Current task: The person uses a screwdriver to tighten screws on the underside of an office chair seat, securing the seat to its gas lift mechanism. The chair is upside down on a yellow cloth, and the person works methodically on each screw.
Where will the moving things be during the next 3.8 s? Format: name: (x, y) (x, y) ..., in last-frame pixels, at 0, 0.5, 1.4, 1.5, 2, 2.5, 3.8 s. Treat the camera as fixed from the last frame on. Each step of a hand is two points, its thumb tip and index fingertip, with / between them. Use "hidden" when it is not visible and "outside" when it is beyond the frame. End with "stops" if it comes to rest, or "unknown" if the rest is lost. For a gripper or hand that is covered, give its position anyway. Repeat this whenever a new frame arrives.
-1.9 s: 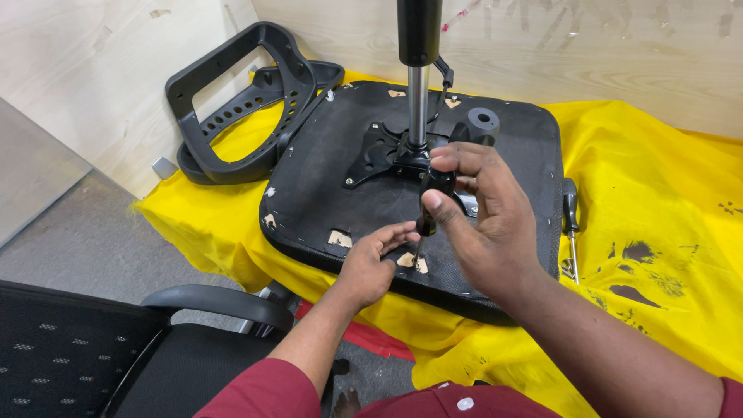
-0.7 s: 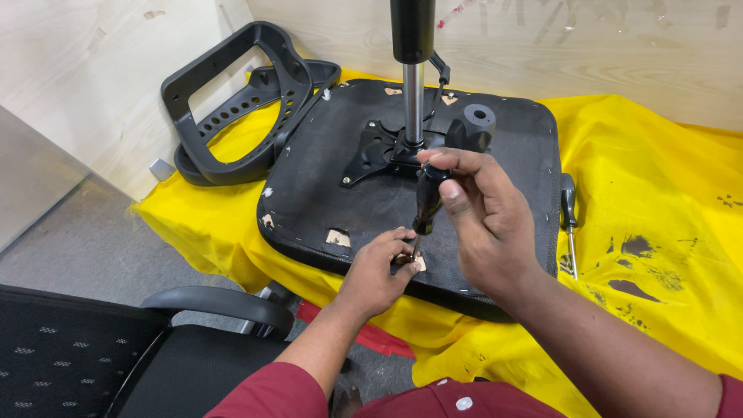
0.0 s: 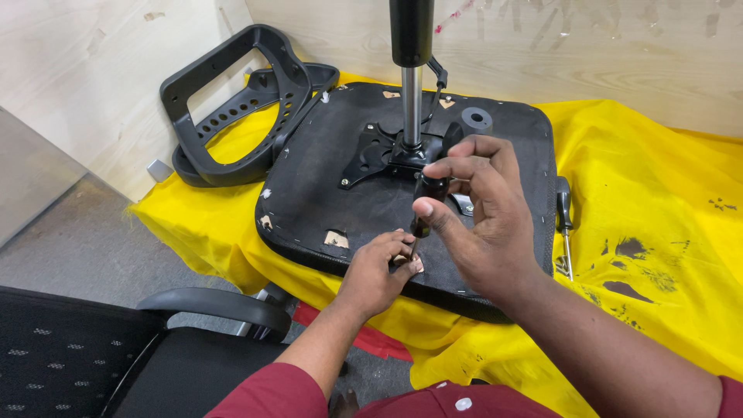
right hand: (423, 207)/(433, 173) (448, 189)/(433, 167) (424, 203)/(433, 173) (424, 200)/(437, 170) (419, 206)/(435, 172) (426, 200)/(436, 163) (423, 202)/(445, 167)

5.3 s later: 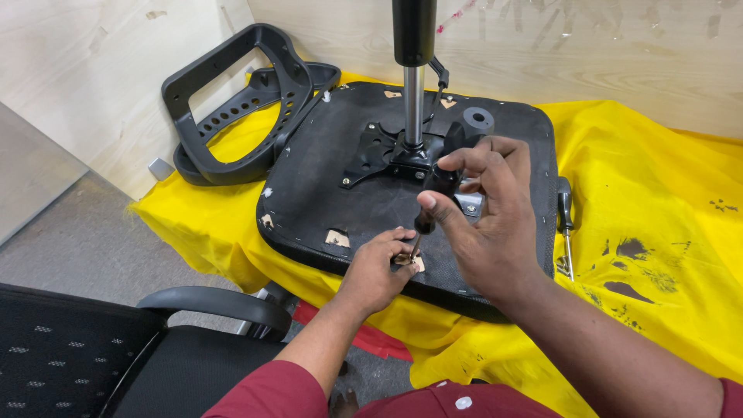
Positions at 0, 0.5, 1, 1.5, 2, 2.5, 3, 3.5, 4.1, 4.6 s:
black-handled screwdriver: (428, 211) (426, 211) (419, 208) (420, 207) (420, 207) (415, 210) (422, 206) (474, 210) (457, 237) (469, 214)
small metal screw: (411, 261) (409, 261) (408, 260) (409, 259) (408, 259) (406, 258) (408, 257) (401, 240) (390, 229) (443, 225)
left hand: (416, 269)/(415, 254) (415, 268)/(414, 254) (416, 267)/(415, 252) (415, 267)/(413, 251) (414, 267)/(413, 252) (413, 266)/(412, 252) (411, 265)/(411, 258) (408, 244)/(407, 237) (400, 233)/(402, 224) (439, 234)/(441, 224)
right hand: (426, 197)/(447, 163) (432, 194)/(449, 160) (442, 185)/(451, 150) (453, 178)/(444, 150) (444, 186)/(440, 157) (431, 194)/(444, 156) (435, 186)/(450, 148) (493, 170)/(512, 145) (473, 232)/(491, 220) (458, 247)/(462, 227)

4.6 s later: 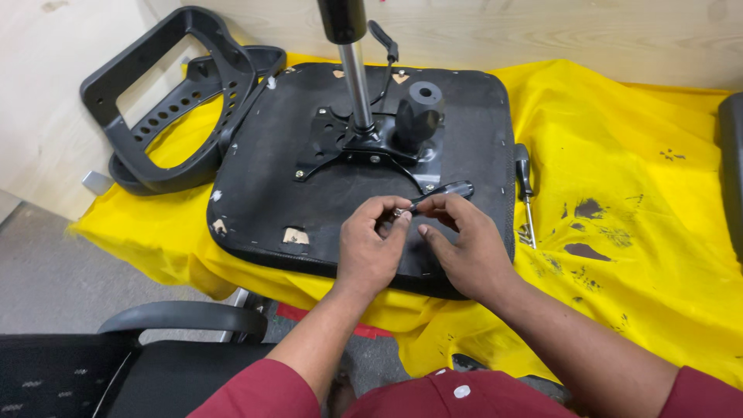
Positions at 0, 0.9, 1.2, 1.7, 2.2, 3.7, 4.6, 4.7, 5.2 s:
black-handled screwdriver: (427, 199) (427, 199) (427, 199) (421, 210) (392, 217) (457, 104) (455, 98) (451, 95) (447, 98)
small metal screw: (399, 214) (548, 225) (530, 230) stops
left hand: (405, 218)/(406, 208) (506, 229)/(501, 221) (474, 224)/(473, 216) (405, 221)/(407, 208) (391, 236)/(395, 226) (432, 206)/(433, 186) stops
right hand: (425, 229)/(427, 208) (534, 233)/(533, 230) (521, 225)/(521, 223) (478, 213)/(486, 196) (457, 227)/(480, 205) (489, 123)/(512, 88) (471, 139)/(471, 98) (467, 131)/(466, 84) (449, 128)/(471, 92)

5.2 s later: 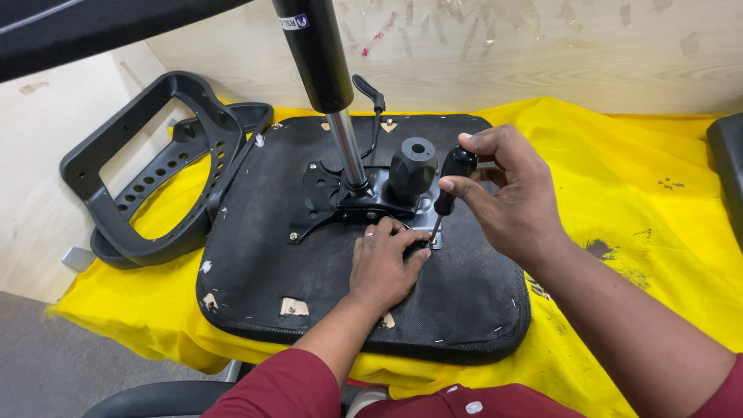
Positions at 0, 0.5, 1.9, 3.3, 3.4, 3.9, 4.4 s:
black-handled screwdriver: (448, 194) (438, 198) (433, 203) (431, 200) (429, 197) (437, 195) (438, 196)
left hand: (429, 254)/(427, 237) (442, 233)/(436, 230) (440, 240)/(438, 235) stops
right hand: (444, 183)/(464, 147) (440, 182)/(449, 156) (434, 192)/(425, 157) (437, 195)/(407, 179) (429, 185)/(409, 169) (430, 194)/(436, 160) (429, 193)/(433, 147)

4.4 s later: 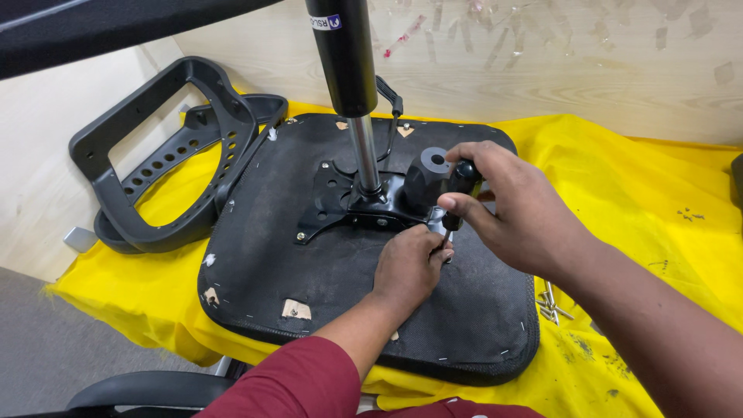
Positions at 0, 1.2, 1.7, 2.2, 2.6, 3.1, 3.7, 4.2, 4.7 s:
right hand: (445, 204)/(454, 158) (448, 188)/(460, 162) (463, 172)/(447, 152) (488, 155)/(439, 177) (478, 159)/(473, 191) (455, 163)/(446, 194) (459, 162)/(447, 191) (440, 179)/(412, 189) (459, 173)/(458, 207)

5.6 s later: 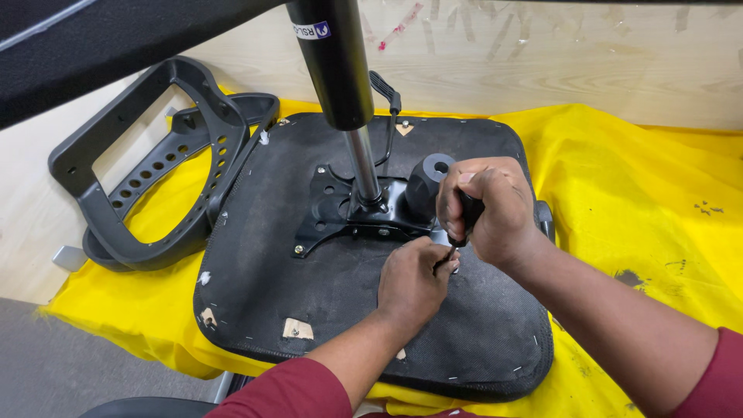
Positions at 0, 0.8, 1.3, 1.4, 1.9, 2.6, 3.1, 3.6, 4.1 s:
black-handled screwdriver: (462, 229) (458, 227) (453, 233) (444, 235) (448, 226) (453, 227) (453, 233) (466, 226) (459, 226)
left hand: (459, 261)/(453, 258) (455, 262)/(454, 258) (457, 261)/(449, 259) (457, 261)/(450, 259) (455, 262)/(451, 259) (448, 273)/(449, 241) (451, 266)/(445, 243) (436, 159)/(474, 107) (517, 187)/(524, 186)
right hand: (471, 179)/(463, 216) (472, 171)/(457, 207) (458, 189)/(445, 226) (437, 197)/(428, 224) (429, 206)/(434, 168) (441, 211)/(442, 167) (440, 219)/(440, 169) (462, 198)/(461, 177) (423, 219)/(427, 195)

